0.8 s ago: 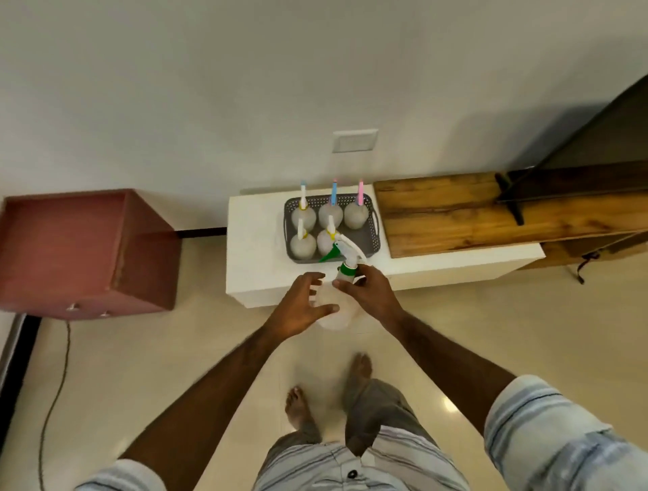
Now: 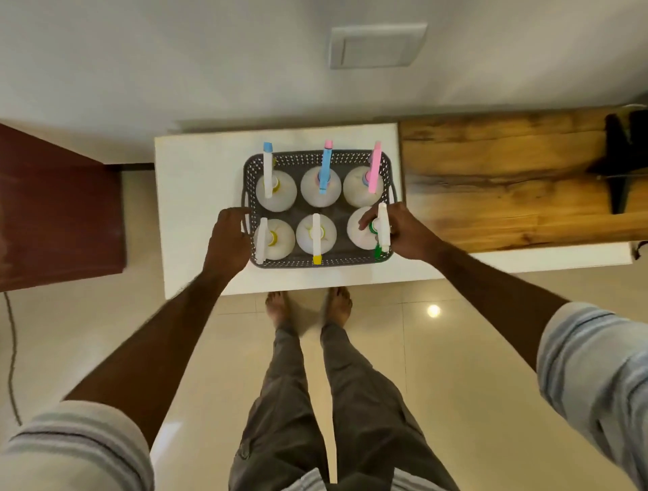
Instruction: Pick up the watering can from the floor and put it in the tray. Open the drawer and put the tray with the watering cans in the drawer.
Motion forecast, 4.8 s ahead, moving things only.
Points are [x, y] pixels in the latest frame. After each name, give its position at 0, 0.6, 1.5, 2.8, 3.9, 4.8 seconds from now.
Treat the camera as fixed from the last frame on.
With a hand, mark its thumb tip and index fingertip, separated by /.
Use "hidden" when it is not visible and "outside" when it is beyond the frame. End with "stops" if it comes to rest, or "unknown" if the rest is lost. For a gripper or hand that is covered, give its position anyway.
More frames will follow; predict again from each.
white drawer: [281, 273] [281, 273] [281, 273] [296, 283] [296, 350] [286, 367]
left hand: [237, 237]/[246, 213] [240, 239]/[249, 212] [290, 290]/[321, 278] [296, 306]/[320, 284] [295, 320]/[322, 286] [229, 220]/[230, 214]
right hand: [382, 240]/[367, 231] [370, 240]/[362, 224] [325, 336]/[322, 332] [297, 362]/[307, 361] [304, 390]/[331, 379] [401, 257]/[408, 248]

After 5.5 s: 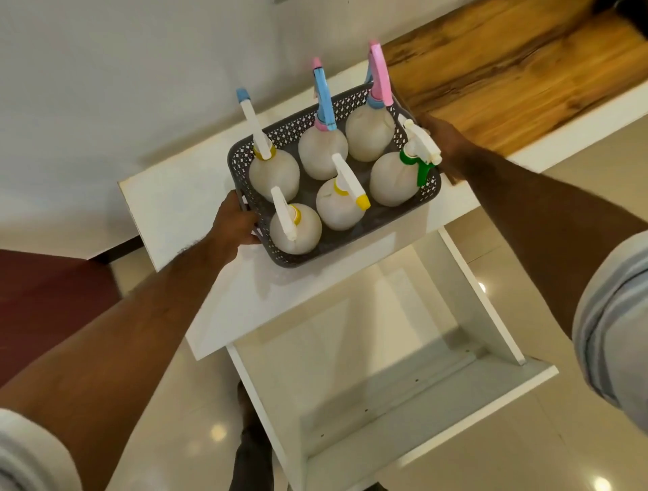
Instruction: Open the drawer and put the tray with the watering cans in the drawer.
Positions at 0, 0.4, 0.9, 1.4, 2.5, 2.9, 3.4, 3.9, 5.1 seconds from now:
white spray bottle with green trigger: [398, 174] [433, 243] [459, 364] [423, 348] [413, 343] [413, 343] [413, 343] [386, 294] hidden
gray perforated plastic tray: [334, 177] [359, 241] [383, 353] [369, 343] [372, 340] [372, 340] [372, 340] [353, 302] hidden
white drawer: [383, 359] [383, 359] [383, 359] [383, 359] [383, 359] [412, 382] [398, 371] [379, 339] [344, 295]
left hand: [268, 215]/[260, 198] [285, 280]/[272, 257] [300, 395]/[291, 365] [316, 381]/[300, 359] [302, 381]/[298, 352] [324, 340]/[350, 315] [326, 330]/[330, 273] [327, 335]/[330, 271] [292, 307]/[326, 273]
right hand: [410, 140]/[409, 133] [455, 211]/[446, 192] [485, 328]/[469, 305] [439, 322]/[428, 309] [440, 336]/[440, 317] [438, 436]/[481, 433] [418, 433]/[419, 424] [388, 372]/[386, 364] [340, 295]/[349, 273]

